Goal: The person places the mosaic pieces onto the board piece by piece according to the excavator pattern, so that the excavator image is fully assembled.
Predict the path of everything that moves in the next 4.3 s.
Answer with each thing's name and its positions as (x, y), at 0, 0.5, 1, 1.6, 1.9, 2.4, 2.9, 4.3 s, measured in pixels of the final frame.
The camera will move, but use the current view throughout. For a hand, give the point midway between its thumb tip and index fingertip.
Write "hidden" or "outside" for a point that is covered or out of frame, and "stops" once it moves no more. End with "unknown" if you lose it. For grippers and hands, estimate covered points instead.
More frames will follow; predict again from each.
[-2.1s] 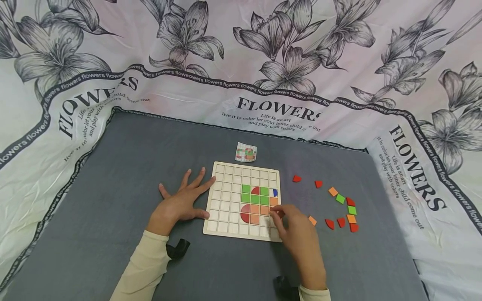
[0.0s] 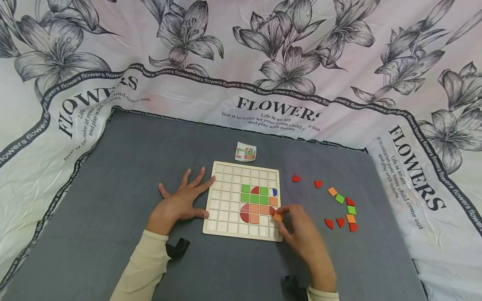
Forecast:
orange square tile: (278, 217) (264, 220) stops
red quarter-circle tile: (341, 222) (341, 222) (341, 222) (341, 222) (341, 222) (341, 221) (341, 220) (323, 217)
right hand: (283, 218) (267, 222) (269, 221) (270, 219) (284, 214) (324, 213) (344, 219) (327, 215)

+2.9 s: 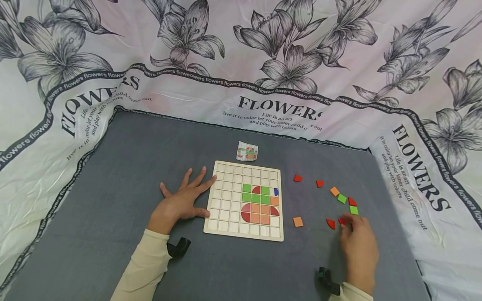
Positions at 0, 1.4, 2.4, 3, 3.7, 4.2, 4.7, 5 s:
red quarter-circle tile: (343, 221) (324, 217) (276, 221) stops
right hand: (346, 219) (329, 215) (281, 216) (280, 216) (280, 217) (279, 218) (295, 202) (306, 188)

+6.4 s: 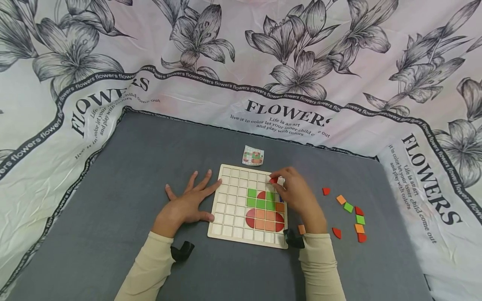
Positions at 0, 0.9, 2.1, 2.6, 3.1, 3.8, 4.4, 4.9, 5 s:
red quarter-circle tile: (273, 180) (253, 184) stops
orange square tile: (341, 200) (341, 200) (341, 200) hidden hidden (341, 199) (337, 199) (324, 190) (318, 188)
right hand: (275, 182) (256, 183) (265, 182) (311, 179) (341, 190) (342, 195) (339, 196) (326, 188) (319, 186)

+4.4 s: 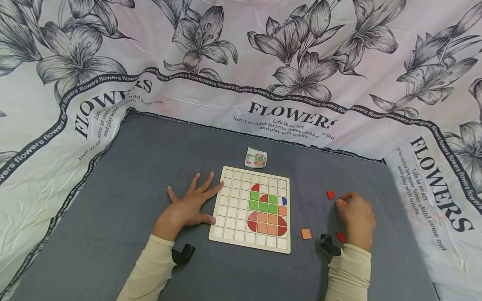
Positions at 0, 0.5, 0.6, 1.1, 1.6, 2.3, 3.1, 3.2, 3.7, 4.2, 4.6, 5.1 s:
orange square tile: (342, 203) (328, 193) (322, 191) (280, 185) (266, 189) stops
right hand: (343, 199) (330, 192) (323, 189) (283, 185) (268, 188) (265, 188) (278, 185) (282, 186) (311, 187) (336, 191) (340, 196) (329, 194)

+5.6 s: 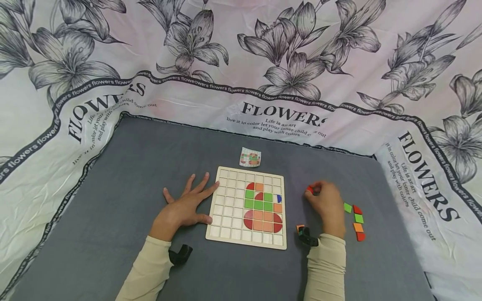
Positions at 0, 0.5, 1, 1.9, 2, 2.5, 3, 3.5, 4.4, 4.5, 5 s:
red quarter-circle tile: (310, 189) (288, 186) (270, 185) stops
orange square tile: (359, 227) (359, 227) (359, 227) (359, 227) (359, 227) (359, 227) (359, 227) (358, 227) (357, 227) (356, 227) (330, 206)
right hand: (312, 190) (289, 188) (272, 187) (269, 188) (270, 187) (287, 184) (307, 190) (337, 200) (360, 225) (359, 225) (333, 205)

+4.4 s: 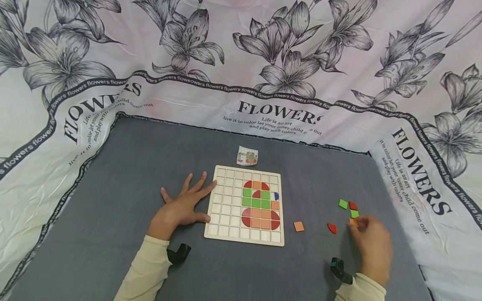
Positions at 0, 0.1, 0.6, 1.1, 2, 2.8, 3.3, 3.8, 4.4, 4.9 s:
orange square tile: (352, 222) (352, 222) (326, 202) (276, 181) (238, 190) stops
right hand: (355, 221) (355, 221) (329, 202) (280, 181) (240, 191) (240, 192) (238, 191) (252, 186) (316, 186) (355, 205)

